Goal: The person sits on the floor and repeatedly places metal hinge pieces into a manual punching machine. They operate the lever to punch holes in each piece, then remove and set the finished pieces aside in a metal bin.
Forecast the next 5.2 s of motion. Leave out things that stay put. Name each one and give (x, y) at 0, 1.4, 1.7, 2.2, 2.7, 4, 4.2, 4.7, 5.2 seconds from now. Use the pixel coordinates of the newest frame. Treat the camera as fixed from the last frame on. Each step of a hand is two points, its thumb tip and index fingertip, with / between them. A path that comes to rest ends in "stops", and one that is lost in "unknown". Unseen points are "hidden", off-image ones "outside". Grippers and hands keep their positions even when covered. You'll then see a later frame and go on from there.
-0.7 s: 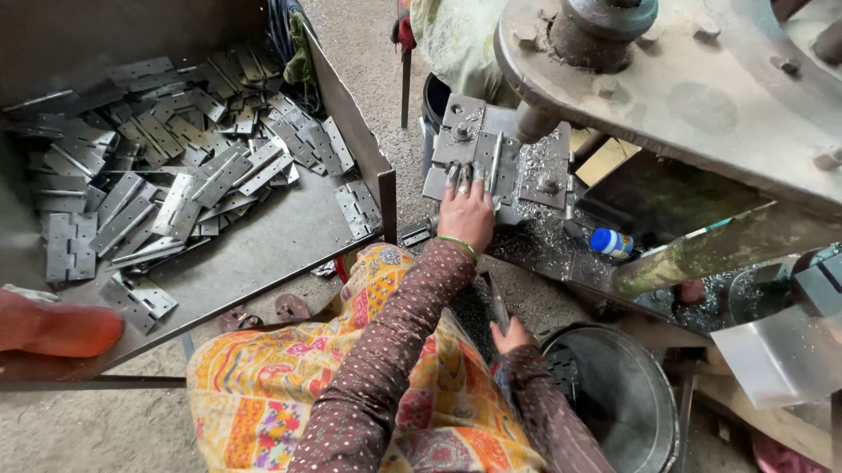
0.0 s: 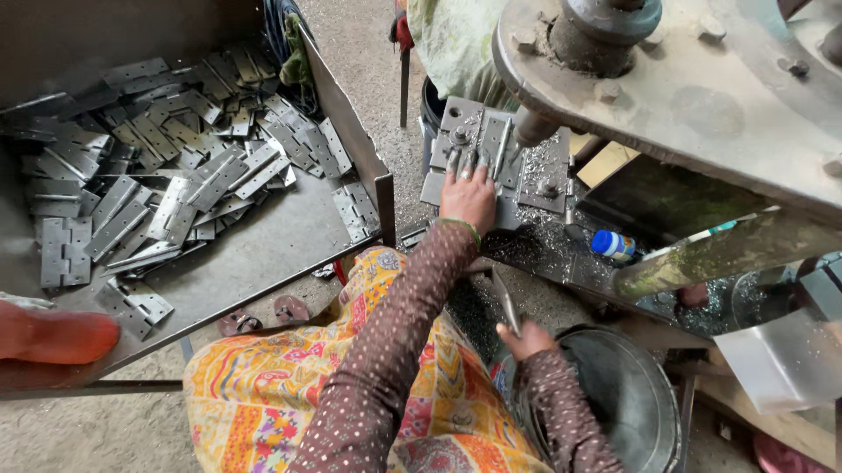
steel butt hinge: (500, 151) (477, 187) (453, 169) (495, 182) (501, 166) (502, 141) (500, 133) (502, 121) (515, 125)
metal machine lever handle: (508, 305) (507, 291) (510, 295) (510, 293) (500, 301) (496, 306) (508, 293) (497, 300) (533, 286)
left hand: (484, 189)/(484, 184) (477, 189)/(467, 170) (498, 175)/(494, 159) (499, 220)/(489, 198) (492, 208)/(486, 193) (491, 184)/(489, 178) (486, 180)/(486, 174) (484, 182)/(483, 177) (228, 205)/(193, 177)
right hand: (501, 323)/(520, 329) (500, 318)/(517, 326) (500, 317)/(520, 324) (501, 314)/(523, 314) (491, 316)/(506, 319) (489, 317)/(503, 320) (500, 317)/(516, 320) (494, 313)/(509, 314) (524, 311)/(539, 320)

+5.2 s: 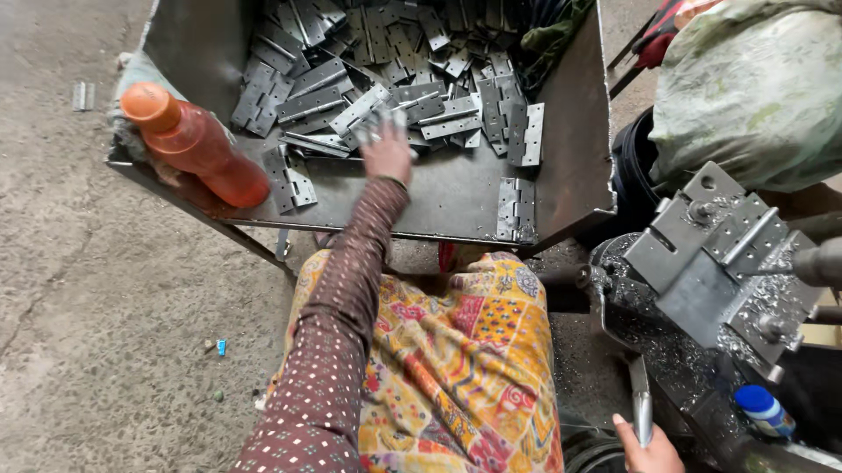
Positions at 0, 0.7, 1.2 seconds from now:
shiny steel butt hinge: (362, 112) (370, 121) (373, 138)
left hand: (408, 145)/(397, 104) (379, 160)/(377, 135) (378, 159)/(375, 157)

